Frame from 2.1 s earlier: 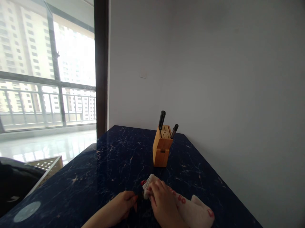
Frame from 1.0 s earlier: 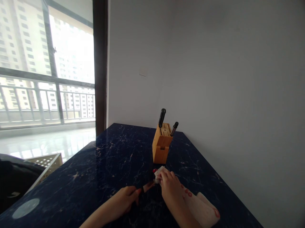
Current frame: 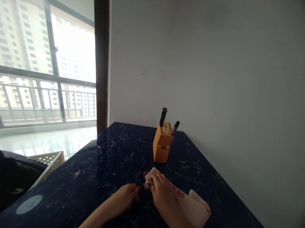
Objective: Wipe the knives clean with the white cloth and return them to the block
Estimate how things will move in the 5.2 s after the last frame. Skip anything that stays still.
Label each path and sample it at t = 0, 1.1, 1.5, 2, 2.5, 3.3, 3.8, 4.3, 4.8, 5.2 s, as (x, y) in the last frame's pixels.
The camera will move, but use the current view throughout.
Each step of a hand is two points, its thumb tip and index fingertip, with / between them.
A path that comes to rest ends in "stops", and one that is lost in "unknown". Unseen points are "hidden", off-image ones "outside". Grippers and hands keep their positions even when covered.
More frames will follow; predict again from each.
white cloth with red lettering: (183, 200) (180, 200) (181, 201) (194, 201) (198, 203) (199, 202) (186, 199) (186, 200) stops
small black-handled knife: (143, 186) (141, 187) (141, 189) (145, 187) (140, 176) (139, 180) (144, 183) stops
left hand: (142, 184)/(138, 198) (141, 187)/(139, 200) (141, 186)/(138, 201) (142, 184)/(137, 201) (136, 183)/(134, 184) (135, 187)/(136, 187) (139, 191)/(139, 190) stops
right hand: (154, 184)/(148, 181) (151, 187)/(146, 187) (151, 187)/(145, 188) (166, 177)/(161, 177) (170, 178)/(166, 175) (173, 177)/(169, 172) (155, 181)/(151, 182) (157, 184)/(153, 182) stops

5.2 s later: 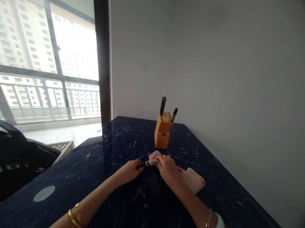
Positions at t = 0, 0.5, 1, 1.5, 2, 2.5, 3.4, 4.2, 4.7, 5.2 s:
white cloth with red lettering: (184, 175) (183, 175) (185, 174) (184, 173) (184, 173) (178, 173) (183, 174) stops

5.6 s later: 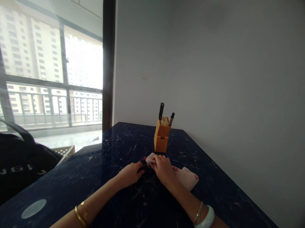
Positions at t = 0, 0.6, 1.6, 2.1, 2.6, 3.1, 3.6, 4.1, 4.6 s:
white cloth with red lettering: (179, 174) (179, 173) (179, 174) (188, 176) (188, 176) (180, 177) (179, 176) (179, 177) (183, 178)
left hand: (144, 170)/(143, 170) (144, 170)/(143, 170) (144, 170)/(143, 169) (144, 171)/(143, 170) (144, 169)/(142, 169) (144, 169)/(142, 168) (144, 169)/(143, 168) (144, 170)/(143, 168) (141, 167)/(136, 167)
right hand: (153, 162)/(153, 162) (154, 164)/(152, 162) (153, 164)/(150, 163) (164, 158)/(163, 157) (166, 155)/(165, 153) (154, 161)/(151, 161) (150, 163)/(148, 161) (150, 165)/(149, 166) (155, 164)/(154, 163)

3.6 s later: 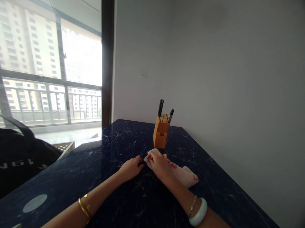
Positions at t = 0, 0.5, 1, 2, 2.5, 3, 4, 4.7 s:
white cloth with red lettering: (177, 170) (177, 171) (181, 172) (184, 174) (186, 174) (188, 174) (184, 177) (182, 175)
small black-handled knife: (144, 162) (144, 162) (140, 159) (140, 149) (137, 150) (140, 154) (146, 157) (143, 155)
left hand: (143, 164)/(142, 163) (143, 164)/(142, 163) (140, 162)/(136, 162) (143, 148)/(144, 150) (138, 147)/(137, 149) (141, 150)/(141, 152) (147, 155)/(145, 163) (146, 154)/(144, 163)
right hand: (150, 158)/(147, 157) (150, 160)/(149, 161) (154, 159)/(153, 159) (148, 158)/(148, 157) (159, 161)/(159, 156) (165, 155)/(163, 154) (157, 157)/(153, 157) (154, 156)/(149, 157)

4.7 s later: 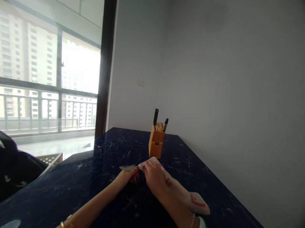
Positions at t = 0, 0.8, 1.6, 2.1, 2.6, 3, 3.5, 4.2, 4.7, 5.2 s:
white cloth with red lettering: (177, 189) (178, 189) (185, 190) (185, 190) (185, 189) (177, 187) (178, 188) (170, 189) stops
small black-handled knife: (137, 168) (139, 169) (135, 163) (135, 163) (135, 166) (137, 167) (132, 162) (160, 127) (167, 119) (162, 127)
left hand: (140, 167)/(138, 176) (139, 167)/(137, 176) (133, 159)/(133, 167) (132, 157)/(134, 156) (133, 160)/(134, 158) (137, 164)/(138, 162) (129, 158)/(130, 156) (135, 162)/(141, 161) (132, 157)/(139, 162) (133, 159)/(140, 164)
right hand: (148, 168)/(143, 169) (151, 170)/(146, 170) (147, 167)/(146, 169) (152, 165)/(152, 163) (159, 168)/(155, 167) (148, 172)/(144, 173) (152, 173)/(149, 172) (167, 124)/(167, 124) (170, 112)/(169, 112) (166, 114)/(167, 111)

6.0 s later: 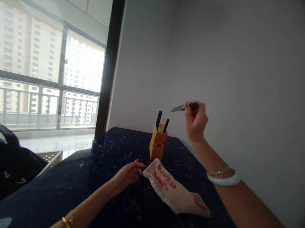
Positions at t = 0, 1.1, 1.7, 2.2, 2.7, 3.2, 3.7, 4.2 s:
white cloth with red lettering: (173, 191) (181, 192) (179, 189) (177, 189) stops
large black-handled knife: (184, 107) (138, 161) (140, 169) (143, 170) (142, 171) stops
left hand: (139, 161)/(144, 166) (135, 158)/(135, 171) (136, 176)/(133, 177) (136, 178)/(135, 178) stops
right hand: (186, 109)/(187, 105) (159, 171)/(156, 170) (152, 167)/(150, 166) (145, 173)/(143, 172) (146, 171)/(145, 169) (146, 173)/(144, 170) (145, 174)/(142, 173) (146, 175)/(144, 174)

